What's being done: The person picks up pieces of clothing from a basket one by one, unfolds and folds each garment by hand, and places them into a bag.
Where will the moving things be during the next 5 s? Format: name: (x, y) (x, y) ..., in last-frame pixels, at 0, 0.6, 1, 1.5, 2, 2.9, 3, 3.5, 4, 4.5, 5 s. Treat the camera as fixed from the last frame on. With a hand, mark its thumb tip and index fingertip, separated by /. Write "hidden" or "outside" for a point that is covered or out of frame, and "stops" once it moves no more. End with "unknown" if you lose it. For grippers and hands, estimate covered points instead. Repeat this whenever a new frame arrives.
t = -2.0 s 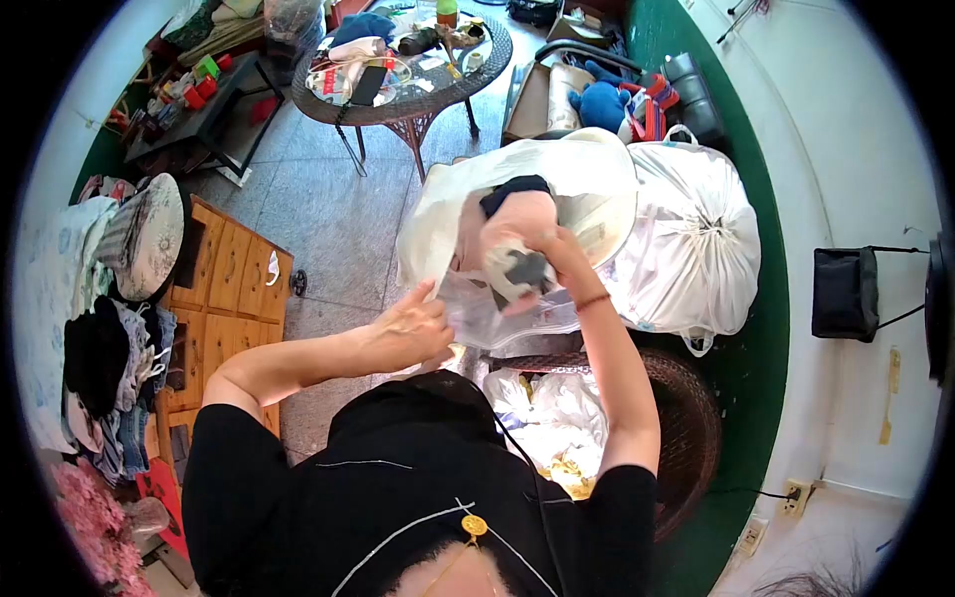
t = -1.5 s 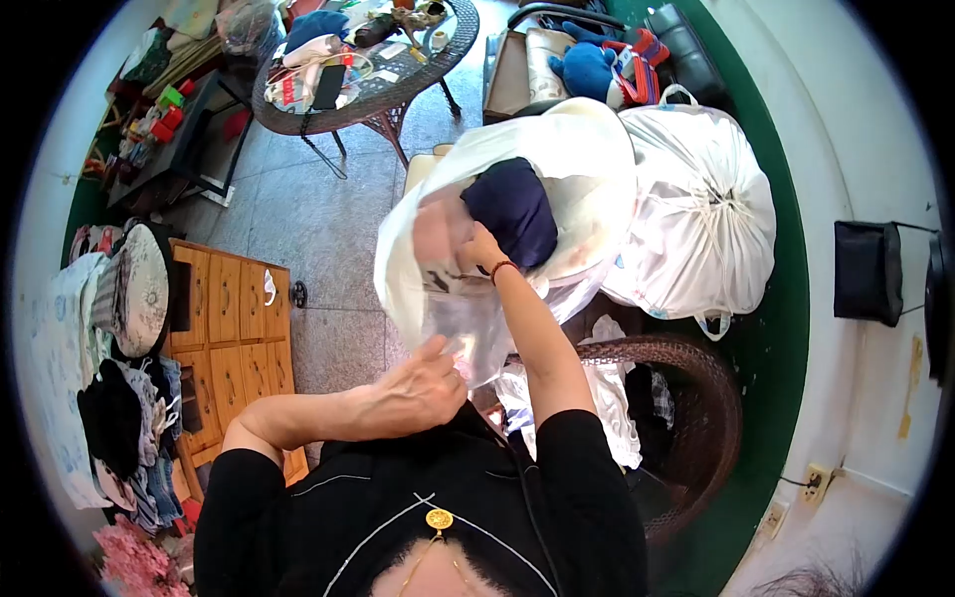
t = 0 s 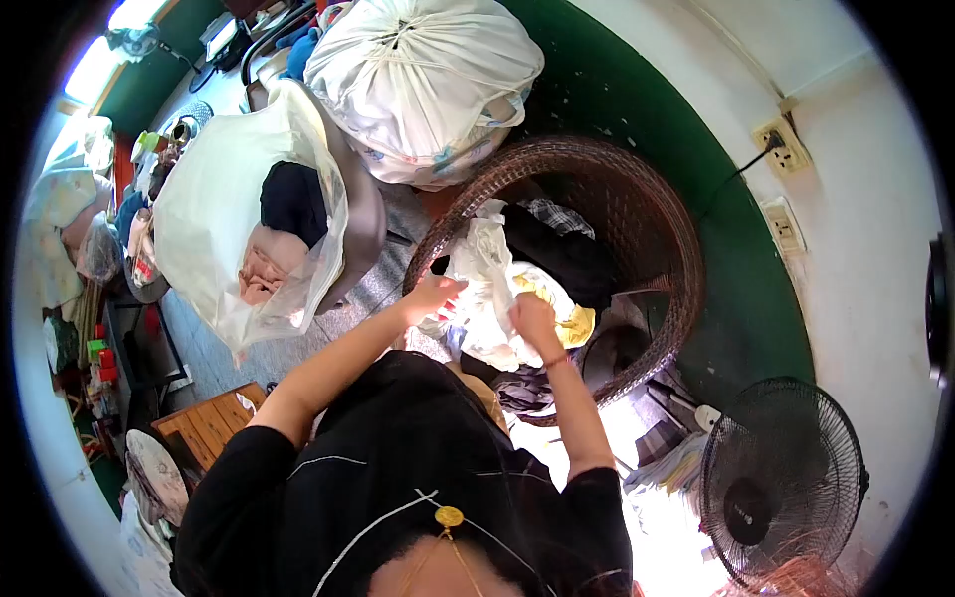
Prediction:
white shorts: (485, 276) (558, 303) (587, 267) (608, 266) (563, 269) (581, 411) (586, 405) (593, 387) (582, 380) (570, 410) (578, 395)
left hand: (469, 291)/(469, 295) (564, 319)/(568, 308) (571, 287)/(585, 266) (530, 112)/(539, 99) (624, 152)/(603, 149) (630, 386)/(684, 338) (623, 372)/(647, 352) (616, 395)/(614, 378) (586, 395)/(593, 382) (569, 423)/(571, 415) (564, 419)/(578, 402)
right hand: (517, 307)/(520, 307) (569, 330)/(590, 327) (635, 289)/(641, 281) (754, 302)/(747, 281) (658, 285)/(693, 261) (628, 338)/(619, 334) (652, 342)/(643, 347) (599, 414)/(609, 415) (557, 386)/(578, 380) (580, 369)/(600, 371) (609, 384)/(607, 364)

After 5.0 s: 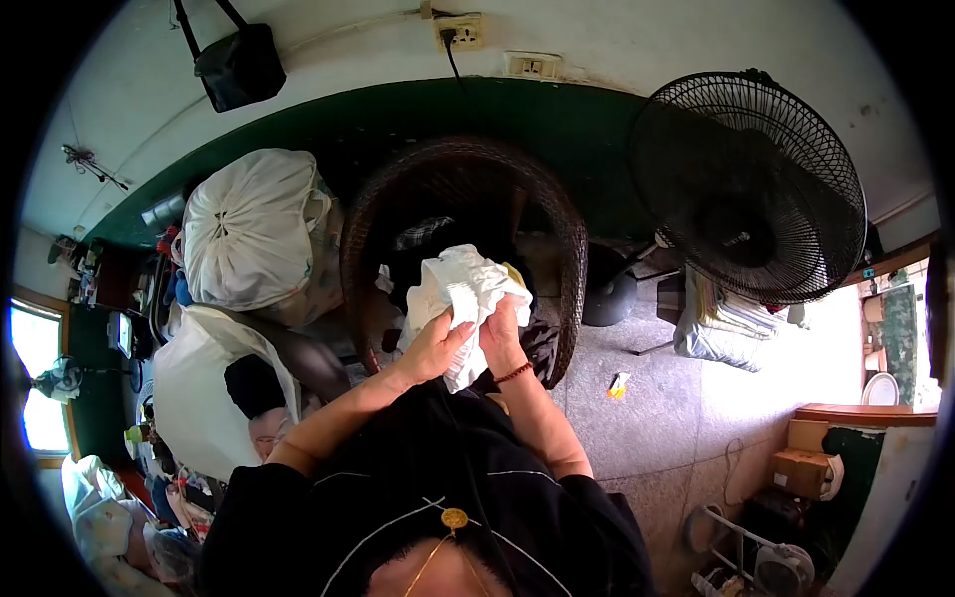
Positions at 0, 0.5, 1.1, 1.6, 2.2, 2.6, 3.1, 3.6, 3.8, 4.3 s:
white shorts: (470, 303) (482, 320) (460, 327) (475, 325) (425, 257) (416, 252) (401, 305) (404, 305) (414, 303) (418, 310)
left hand: (470, 324)/(476, 307) (468, 334)/(472, 307) (473, 364)/(484, 337) (432, 290)/(442, 316) (382, 184)/(395, 180) (385, 225)/(403, 220) (384, 306)/(397, 287) (377, 325)/(395, 301) (370, 280)/(397, 277) (378, 325)/(394, 291)
right hand: (495, 278)/(479, 268) (452, 312)/(452, 287) (446, 299)/(449, 280) (458, 300)/(460, 283) (446, 325)/(444, 313) (485, 283)/(482, 266) (469, 277)/(464, 249) (455, 276)/(449, 260) (468, 285)/(461, 267) (489, 288)/(474, 298)

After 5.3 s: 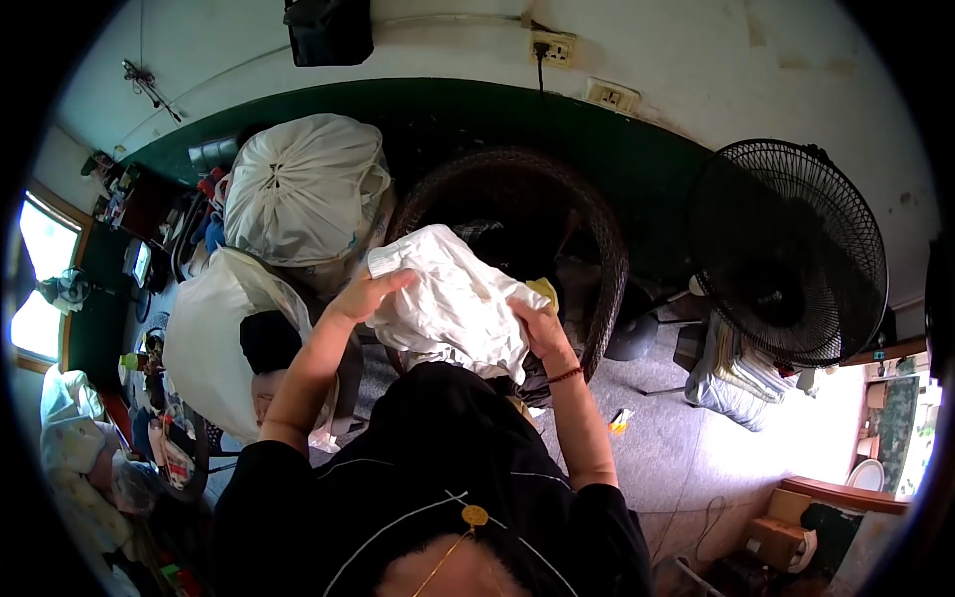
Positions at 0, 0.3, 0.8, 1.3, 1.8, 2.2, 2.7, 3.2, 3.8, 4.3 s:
white shorts: (452, 303) (476, 302) (480, 291) (425, 295) (496, 284) (493, 229) (480, 142) (365, 264) (461, 205) (539, 230)
left hand: (408, 275)/(420, 255) (394, 265)/(407, 259) (392, 252)/(400, 246) (409, 234)/(419, 226) (414, 275)/(430, 212) (401, 126)/(408, 106) (380, 38)/(391, 13) (417, 179)/(423, 148) (334, 212)/(344, 211) (434, 201)/(458, 214)
right hand: (510, 304)/(509, 288) (585, 265)/(572, 275) (587, 259)/(583, 272) (436, 247)/(440, 232) (532, 190)/(526, 162) (664, 155)/(664, 145) (685, 104)/(683, 101) (418, 160)/(422, 158) (575, 88)/(569, 85) (599, 125)/(593, 129)

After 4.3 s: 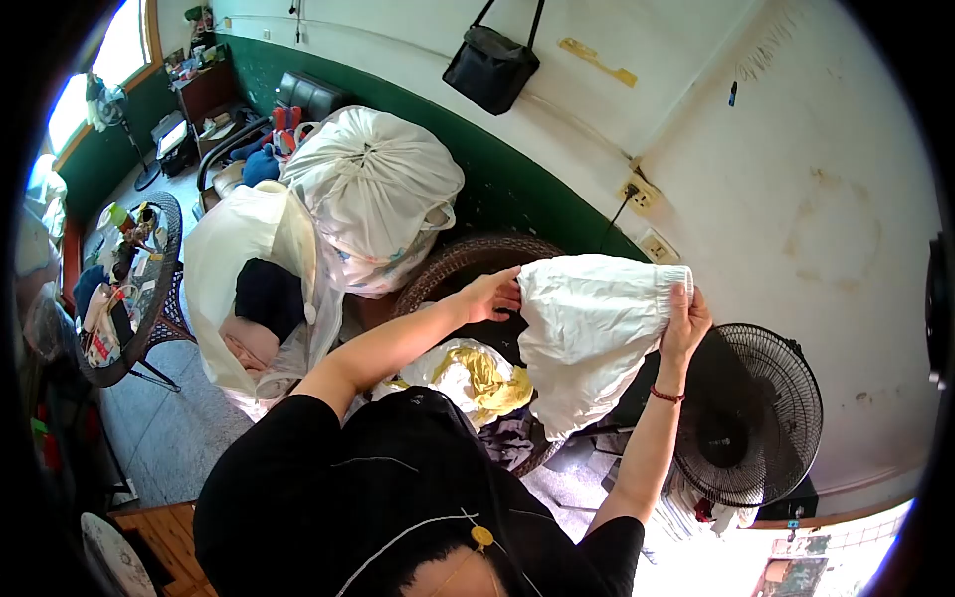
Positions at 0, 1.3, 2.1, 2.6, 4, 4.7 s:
white shorts: (594, 331) (553, 333) (554, 308) (558, 299) (525, 292) (572, 262)
left hand: (515, 268)/(522, 288) (542, 265)/(533, 253) (575, 251)/(597, 228) (489, 214)/(505, 206) (525, 208)/(513, 204) (571, 200)/(573, 201)
right hand: (678, 285)/(670, 284) (629, 287)/(626, 309) (603, 240)/(614, 232) (669, 256)/(666, 258) (624, 276)/(617, 288) (470, 394)/(468, 390)

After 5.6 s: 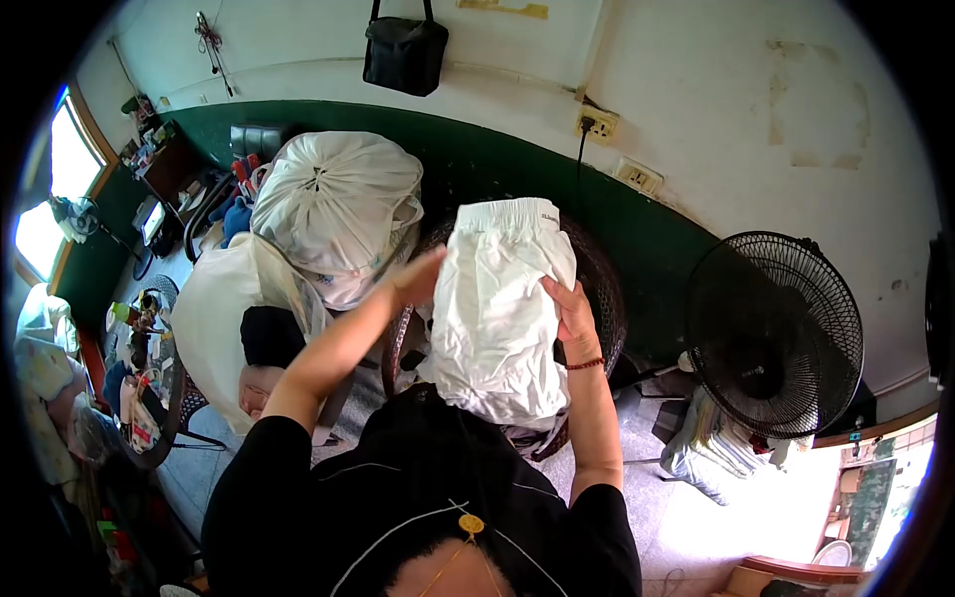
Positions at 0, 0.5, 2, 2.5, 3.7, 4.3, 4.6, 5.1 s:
white shorts: (503, 310) (524, 302) (556, 422) (573, 505) outside outside outside hidden
left hand: (445, 246)/(476, 254) (473, 293)/(473, 281) (560, 430)/(577, 394) (573, 478)/(579, 484) outside outside outside outside
right hand: (546, 282)/(536, 265) (566, 337)/(568, 327) (565, 437)/(562, 425) (597, 529)/(593, 513) outside outside outside unknown

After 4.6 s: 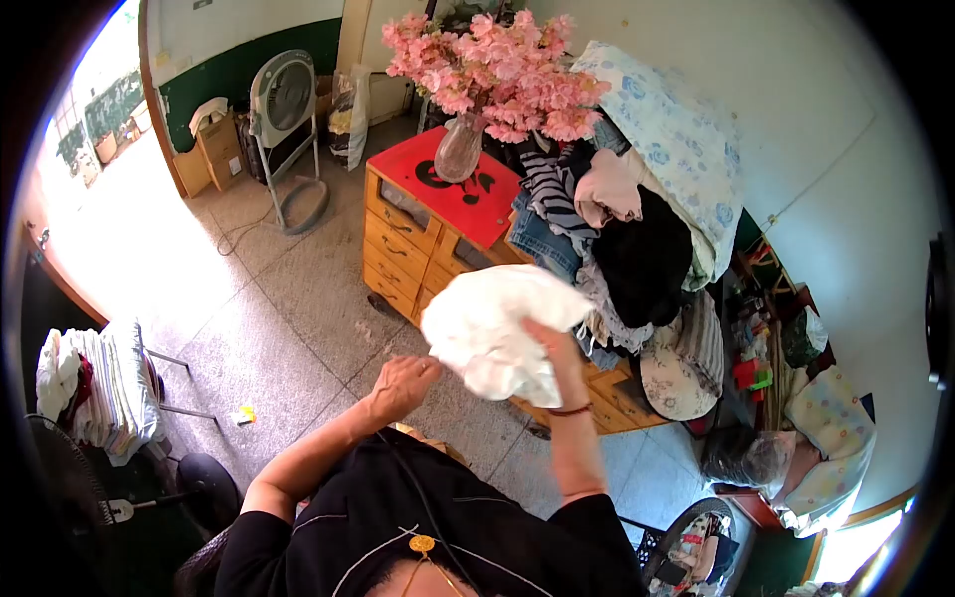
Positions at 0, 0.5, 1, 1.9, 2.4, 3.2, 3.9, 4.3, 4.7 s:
white shorts: (500, 328) (714, 163) (584, 168) hidden hidden hidden hidden hidden hidden
left hand: (428, 383)/(437, 370) (400, 363)/(400, 350) (358, 445)/(348, 433) outside outside outside unknown
right hand: (528, 320)/(521, 311) (684, 157)/(689, 162) (554, 194)/(576, 188) (313, 439)/(311, 433) (270, 506)/(273, 491) outside unknown

